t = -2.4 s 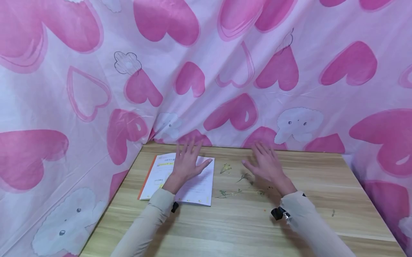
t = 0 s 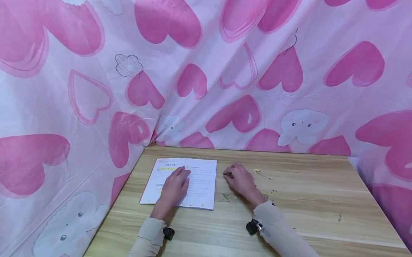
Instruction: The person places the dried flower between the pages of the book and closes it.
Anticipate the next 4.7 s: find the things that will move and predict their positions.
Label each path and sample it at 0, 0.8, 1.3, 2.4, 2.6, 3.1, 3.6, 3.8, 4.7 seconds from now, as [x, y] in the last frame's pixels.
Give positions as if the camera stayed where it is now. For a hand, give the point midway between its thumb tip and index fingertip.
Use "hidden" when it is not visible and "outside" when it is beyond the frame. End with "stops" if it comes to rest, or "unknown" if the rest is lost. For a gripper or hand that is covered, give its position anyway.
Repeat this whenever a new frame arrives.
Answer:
dried sprig with yellow flower cluster: hidden hidden [227, 168] [227, 169] [228, 169] [225, 168] [210, 167] [202, 171] [198, 173]
right hand: [224, 177] [226, 175] [230, 176] [235, 177] [236, 177] [235, 174] [219, 175] [211, 178] [209, 178]

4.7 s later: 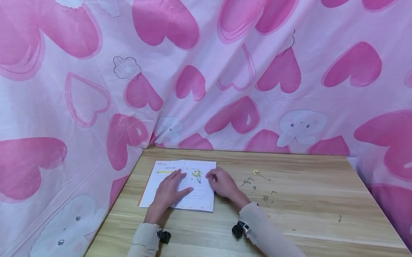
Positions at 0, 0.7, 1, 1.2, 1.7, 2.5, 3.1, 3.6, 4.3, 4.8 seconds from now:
dried sprig with yellow flower cluster: [197, 175] [197, 175] [197, 175] [197, 175] [197, 175] [196, 173] [189, 166] hidden hidden hidden
left hand: [189, 183] [194, 187] [214, 200] [214, 200] [214, 195] [204, 185] [191, 178] [180, 175] [164, 176] [153, 178]
right hand: [208, 179] [214, 171] stops

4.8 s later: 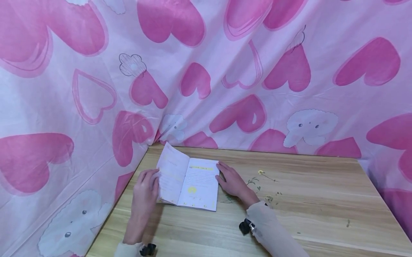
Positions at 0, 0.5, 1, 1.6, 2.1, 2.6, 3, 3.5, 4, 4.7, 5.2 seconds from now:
left hand: [157, 176] [154, 182] [158, 186] [166, 183] [185, 180] stops

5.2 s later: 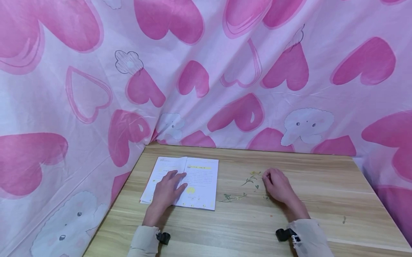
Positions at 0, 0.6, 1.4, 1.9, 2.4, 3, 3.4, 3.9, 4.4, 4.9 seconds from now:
single yellow dried flower on thin stem: [256, 173] [242, 173] [216, 174] [203, 177] [200, 175] [197, 172] stops
left hand: [186, 180] [186, 180] [186, 181] [186, 181] [186, 180] [186, 181] [186, 180] [186, 181] [186, 181] [207, 196]
right hand: [266, 178] [252, 178] [226, 179] [212, 180] [207, 178] [201, 175] [200, 177] [213, 169] [216, 168] [217, 168]

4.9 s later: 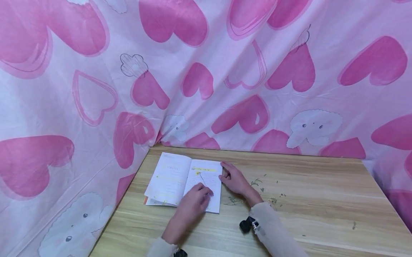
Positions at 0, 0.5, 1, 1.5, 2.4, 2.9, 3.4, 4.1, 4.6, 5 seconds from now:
left hand: [212, 198] [219, 205] [214, 192] [210, 187] [184, 175] [166, 177] [159, 180] [163, 187] [178, 184] [190, 186]

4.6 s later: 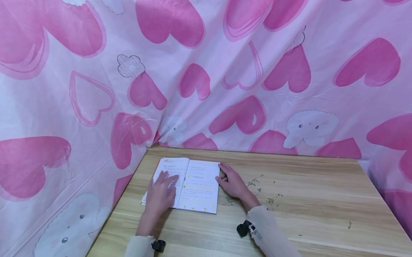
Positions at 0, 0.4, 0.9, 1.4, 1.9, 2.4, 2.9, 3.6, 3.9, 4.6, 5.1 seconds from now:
green leafy dried sprig: [253, 183] [253, 183] [253, 183] [253, 183] [253, 183] [249, 180] [250, 176] [244, 179] [242, 183] stops
left hand: [175, 184] [187, 186] stops
right hand: [218, 171] [218, 172] [220, 174] [242, 183] [251, 188] [249, 184] [251, 183] [254, 187] [255, 189] [252, 188] [249, 186]

